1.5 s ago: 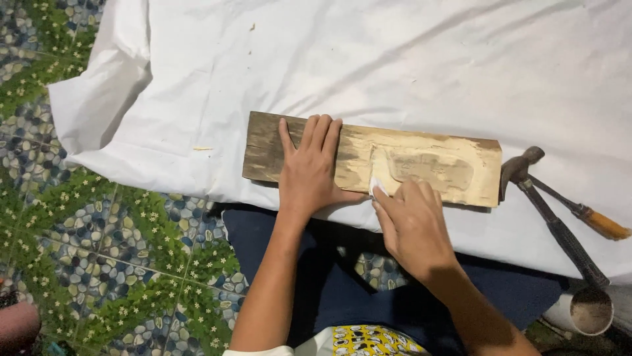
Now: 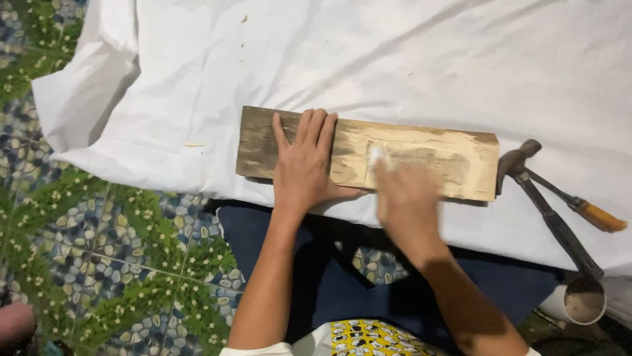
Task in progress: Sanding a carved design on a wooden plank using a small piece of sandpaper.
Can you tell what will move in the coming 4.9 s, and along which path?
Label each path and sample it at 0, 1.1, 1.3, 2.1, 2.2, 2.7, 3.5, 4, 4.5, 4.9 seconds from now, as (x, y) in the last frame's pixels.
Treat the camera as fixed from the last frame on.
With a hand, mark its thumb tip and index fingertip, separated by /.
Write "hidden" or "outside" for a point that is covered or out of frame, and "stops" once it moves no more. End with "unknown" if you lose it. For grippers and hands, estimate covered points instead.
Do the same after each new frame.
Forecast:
small folded white sandpaper: (374, 155) (377, 207) (404, 175) (432, 184) (411, 205) (437, 199) (450, 203) (452, 190) (465, 178) (487, 145)
right hand: (381, 177)/(376, 166) (389, 221)/(386, 221) (403, 201)/(398, 190) (425, 211)/(429, 191) (420, 226)/(414, 210) (442, 224)/(435, 206) (465, 225)/(456, 216) (459, 208)/(450, 205) (463, 200)/(459, 195) (489, 166)/(486, 149)

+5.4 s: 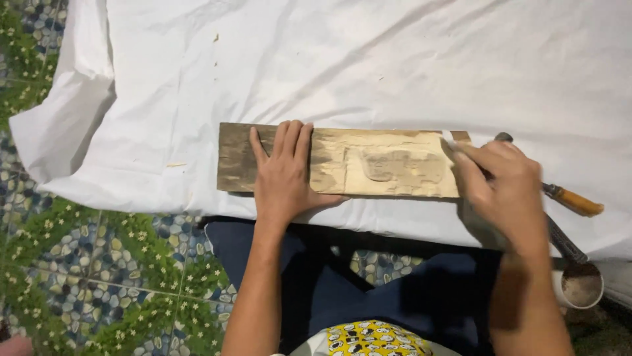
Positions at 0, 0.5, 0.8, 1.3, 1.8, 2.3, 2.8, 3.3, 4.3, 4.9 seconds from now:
small folded white sandpaper: (448, 137) (433, 144) (419, 138) (412, 141) (417, 134) (424, 127) (427, 121) (389, 125) (357, 149) (348, 164)
right hand: (460, 159)/(448, 146) (458, 155)/(445, 143) (435, 150)/(426, 137) (438, 152)/(422, 139) (440, 146)/(429, 134) (442, 135)/(440, 126) (446, 124)/(439, 123) (407, 132)/(403, 127) (363, 151)/(360, 151) (354, 178)/(351, 174)

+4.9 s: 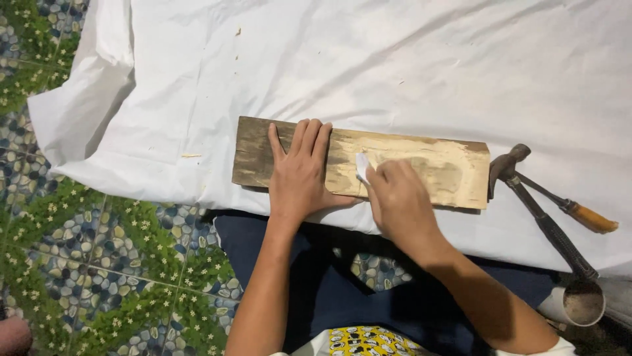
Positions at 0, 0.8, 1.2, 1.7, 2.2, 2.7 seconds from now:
small folded white sandpaper: (362, 166) (366, 174) (362, 201) (368, 220) (505, 195) (486, 207)
right hand: (369, 181)/(366, 177) (373, 191)/(370, 186) (376, 218)/(375, 217) (386, 239)/(378, 225) (511, 209)/(506, 218) (535, 222)/(547, 210)

